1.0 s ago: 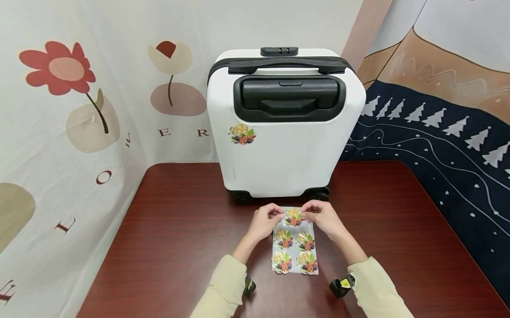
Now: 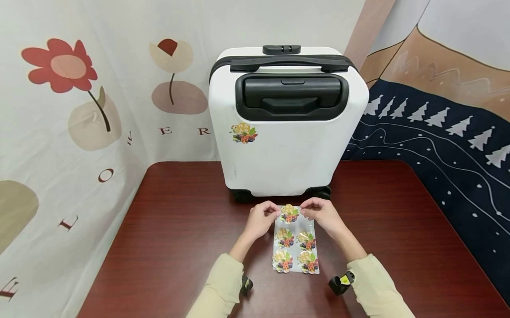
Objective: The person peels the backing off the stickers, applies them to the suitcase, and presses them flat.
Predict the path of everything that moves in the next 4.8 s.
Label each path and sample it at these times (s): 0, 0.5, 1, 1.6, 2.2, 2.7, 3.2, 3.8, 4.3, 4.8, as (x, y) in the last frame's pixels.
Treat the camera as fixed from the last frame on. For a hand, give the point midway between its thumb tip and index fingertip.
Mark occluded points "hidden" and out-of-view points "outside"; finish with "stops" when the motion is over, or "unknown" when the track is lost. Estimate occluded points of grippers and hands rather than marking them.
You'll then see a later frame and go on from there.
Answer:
colorful fruit sticker: (289, 214) (289, 213) (286, 206) (283, 191) (279, 177) (277, 164) (275, 155) (276, 145) (275, 140) (274, 138)
left hand: (273, 213) (273, 211) (270, 205) (266, 188) (262, 174) (260, 162) (257, 153) (256, 145) (256, 140) (256, 137)
right hand: (294, 210) (290, 211) (288, 205) (285, 192) (282, 176) (280, 164) (280, 154) (280, 143) (279, 138) (279, 136)

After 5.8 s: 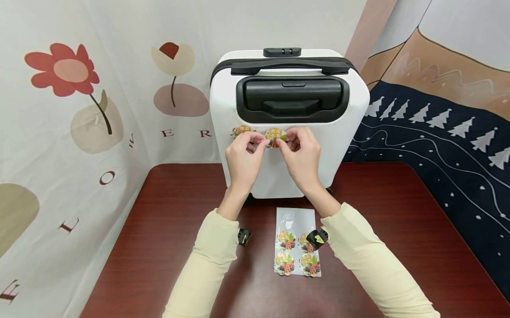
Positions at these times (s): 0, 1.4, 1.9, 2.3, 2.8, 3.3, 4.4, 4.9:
right hand: (275, 137) (272, 135) (273, 135) (274, 135) (274, 136) (276, 135) (286, 140) (272, 134)

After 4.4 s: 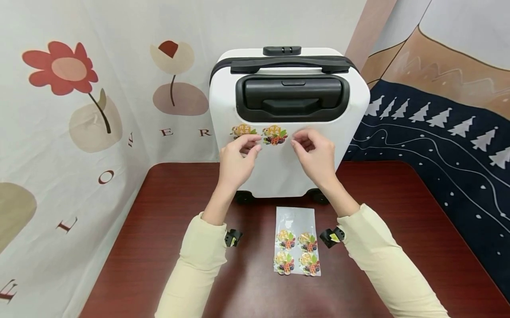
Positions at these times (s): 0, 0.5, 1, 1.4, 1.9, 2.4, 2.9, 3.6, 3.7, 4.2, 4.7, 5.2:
right hand: (286, 139) (272, 133) (265, 139) (270, 149) (269, 136) (271, 143) (271, 141) (277, 140) (277, 141) (279, 136) (282, 135) (285, 135)

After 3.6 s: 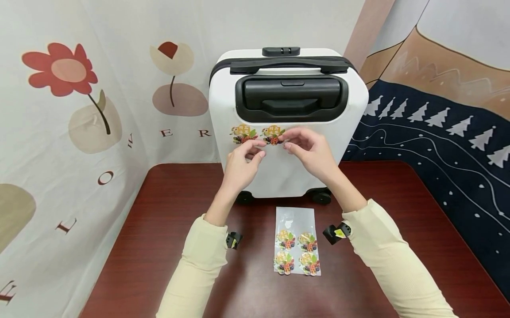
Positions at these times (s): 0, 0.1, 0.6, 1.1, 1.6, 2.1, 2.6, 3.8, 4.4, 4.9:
left hand: (258, 149) (258, 149) (258, 149) (258, 150) (258, 150) (258, 154) (259, 170) (265, 218) (267, 226) (267, 228)
right hand: (276, 141) (276, 141) (278, 136) (281, 135) (284, 135) (286, 145) (288, 165) (306, 214) (314, 226) (313, 228)

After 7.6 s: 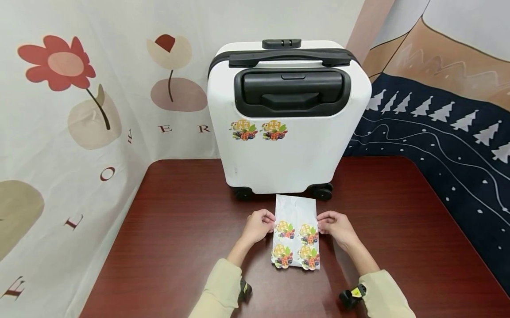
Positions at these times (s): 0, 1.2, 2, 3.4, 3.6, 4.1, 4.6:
right hand: (311, 223) (311, 209) (293, 219) (291, 223) stops

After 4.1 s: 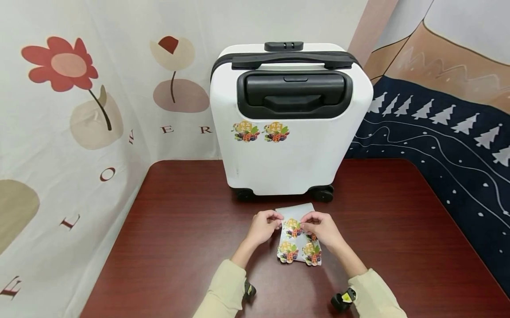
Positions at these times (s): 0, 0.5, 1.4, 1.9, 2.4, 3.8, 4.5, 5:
colorful fruit sticker: (293, 228) (294, 226) (292, 222) (290, 221) (289, 217) (293, 178) (298, 158) (302, 147)
left hand: (275, 221) (273, 222) (275, 221) (274, 219) (273, 215) (276, 177) (280, 157) (285, 147)
right hand: (294, 225) (296, 224) (294, 221) (292, 219) (290, 215) (295, 176) (302, 155) (308, 143)

